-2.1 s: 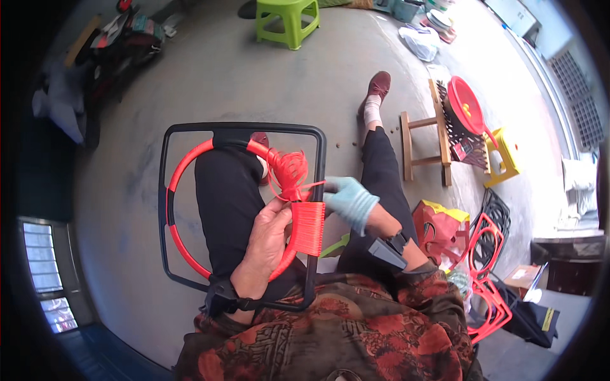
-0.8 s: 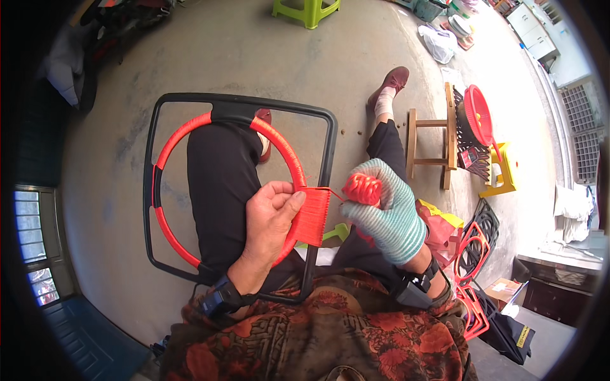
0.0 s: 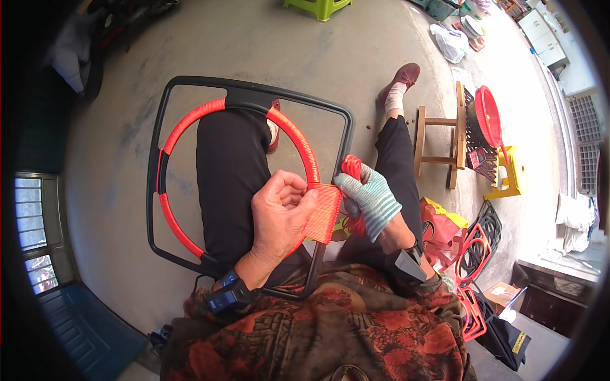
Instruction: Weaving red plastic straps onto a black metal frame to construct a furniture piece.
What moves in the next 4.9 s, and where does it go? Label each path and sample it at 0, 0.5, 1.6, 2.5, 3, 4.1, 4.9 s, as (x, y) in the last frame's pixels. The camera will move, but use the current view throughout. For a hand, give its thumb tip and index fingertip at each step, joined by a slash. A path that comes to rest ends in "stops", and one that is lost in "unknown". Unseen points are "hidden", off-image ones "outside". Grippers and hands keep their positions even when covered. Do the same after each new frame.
bundle of red plastic strap: (354, 186) (353, 187) (351, 185) (431, 195) (343, 222) (445, 195) (371, 197)
left hand: (315, 192)/(306, 186) (305, 190)/(303, 185) (303, 185)/(303, 185) (299, 178)/(305, 175) (310, 189)/(313, 182) (305, 180)/(309, 178) (307, 178)/(327, 181)
right hand: (336, 178)/(337, 179) (335, 179)/(338, 181) (334, 178)/(338, 179) (454, 163)/(446, 162) (347, 231)/(341, 214) (453, 171)/(449, 171) (400, 154)/(394, 173)

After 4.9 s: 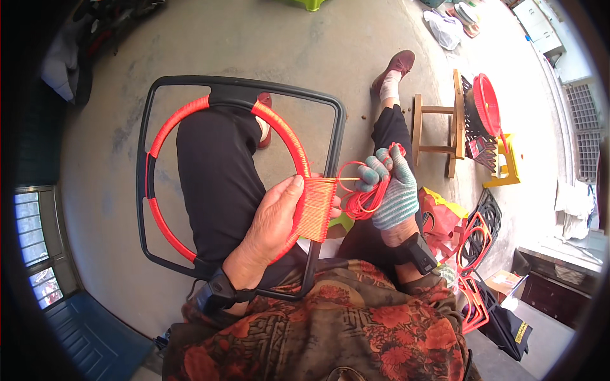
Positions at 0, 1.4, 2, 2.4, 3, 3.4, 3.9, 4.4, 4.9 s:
black metal frame with red-wrapped ring: (238, 185) (211, 199) (234, 196) (235, 194) (237, 192) (235, 189) (233, 192) (231, 192) (235, 188)
bundle of red plastic strap: (370, 193) (388, 178) (358, 110) (278, 152) (280, 151) (481, 266) (355, 188) (335, 182) (467, 217)
left hand: (300, 176)/(322, 179) (288, 188)/(295, 178) (306, 180)/(297, 154) (308, 186)/(318, 171) (319, 193)/(323, 180) (322, 195)/(321, 184) (319, 189)/(318, 172) (313, 187)/(311, 180) (312, 171)/(315, 175)
right hand: (399, 146)/(393, 167) (380, 183)/(383, 160) (315, 164)/(306, 145) (345, 182)/(348, 162) (340, 172)/(329, 157) (503, 218)/(479, 220) (343, 195)/(334, 190) (317, 201)/(309, 182) (493, 189)/(479, 179)

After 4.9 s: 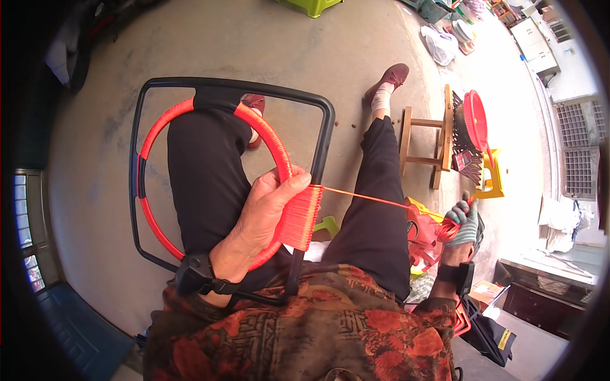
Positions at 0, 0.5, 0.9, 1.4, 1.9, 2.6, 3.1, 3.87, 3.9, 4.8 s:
bundle of red plastic strap: (451, 227) (306, 150) (331, 165) (384, 203) (346, 212) (337, 122) (352, 130) (441, 201) (434, 201) (380, 208)
left hand: (306, 174)/(307, 178) (305, 177)/(299, 160) (309, 180)/(309, 168) (312, 186)/(309, 177) (309, 188)/(308, 186) (310, 182)/(302, 165) (309, 181)/(307, 159) (315, 192)/(312, 175) (314, 192)/(310, 173) (307, 183)/(310, 180)
right hand: (478, 201)/(465, 191) (331, 142)/(302, 144) (368, 161)/(355, 148) (375, 191)/(376, 173) (385, 163)/(367, 182) (341, 139)/(345, 106) (308, 169)/(298, 142) (450, 180)/(422, 165) (444, 180)/(415, 167) (369, 209)/(354, 223)

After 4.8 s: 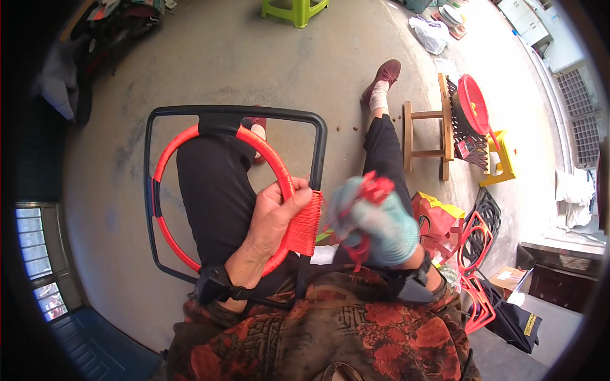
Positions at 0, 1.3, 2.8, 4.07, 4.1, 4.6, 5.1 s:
bundle of red plastic strap: (368, 205) (331, 168) (381, 182) (458, 216) (456, 216) (370, 210) (377, 194)
left hand: (307, 189)/(310, 186) (305, 189)/(300, 173) (311, 193)/(312, 193) (316, 193)/(315, 175) (316, 192)/(316, 173) (313, 192)/(315, 180) (311, 183)/(314, 185)
right hand: (355, 207)/(347, 221) (362, 147)/(349, 133) (374, 174)/(391, 157) (480, 177)/(456, 181) (481, 176)/(456, 176) (343, 218)/(345, 220) (369, 177)/(358, 190)

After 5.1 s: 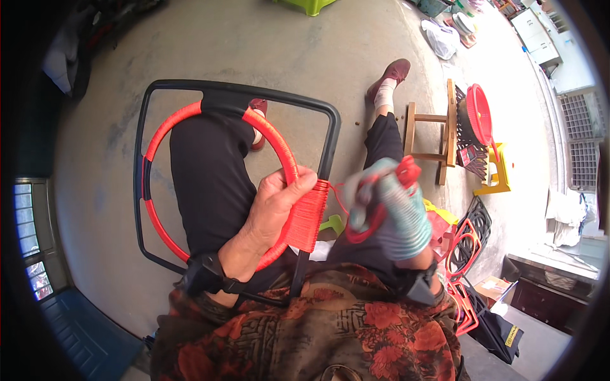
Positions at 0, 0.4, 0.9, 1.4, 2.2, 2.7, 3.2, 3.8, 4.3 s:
black metal frame with red-wrapped ring: (234, 188) (231, 191) (232, 191) (235, 187) (235, 191) (235, 191) (240, 195) (403, 143) (309, 203)
bundle of red plastic strap: (386, 195) (333, 242) (345, 147) (415, 198) (354, 204) (345, 221) (372, 222) (398, 240) (392, 249)
left hand: (314, 177)/(315, 179) (311, 174)/(311, 172) (315, 178)/(304, 158) (319, 179)/(321, 180) (313, 178)/(321, 177) (318, 187)/(318, 190) (324, 185)/(325, 192) (442, 254)/(434, 210) (297, 199)/(302, 167)
right hand: (381, 176)/(366, 189) (336, 249)/(326, 241) (322, 128)/(305, 124) (428, 183)/(426, 173) (392, 153)/(378, 172) (331, 182)/(332, 189) (386, 181)/(374, 192) (427, 201)/(409, 203) (414, 213)/(395, 212)

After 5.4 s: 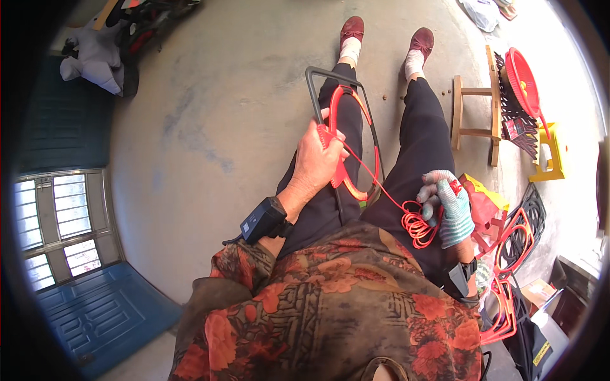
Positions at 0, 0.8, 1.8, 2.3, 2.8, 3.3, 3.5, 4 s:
black metal frame with red-wrapped ring: (344, 143) (342, 142) (351, 105) (351, 105) (351, 105) (347, 131) (355, 131) (355, 129)
bundle of red plastic strap: (423, 221) (416, 216) (306, 97) (421, 130) (390, 158) (357, 161) (366, 160) (462, 177)
left hand: (336, 138)/(330, 114) (351, 160)/(341, 124) (306, 110)/(313, 93) (330, 115)/(341, 126) (295, 125)/(318, 135) (322, 164)/(327, 166) (321, 175)/(327, 182) (322, 181)/(324, 199)
right hand: (441, 178)/(429, 179) (440, 165)/(413, 163) (374, 117)/(373, 96) (476, 162)/(453, 146) (375, 151)/(374, 133) (341, 169)/(354, 149) (345, 168)/(358, 151) (504, 129)/(480, 125)

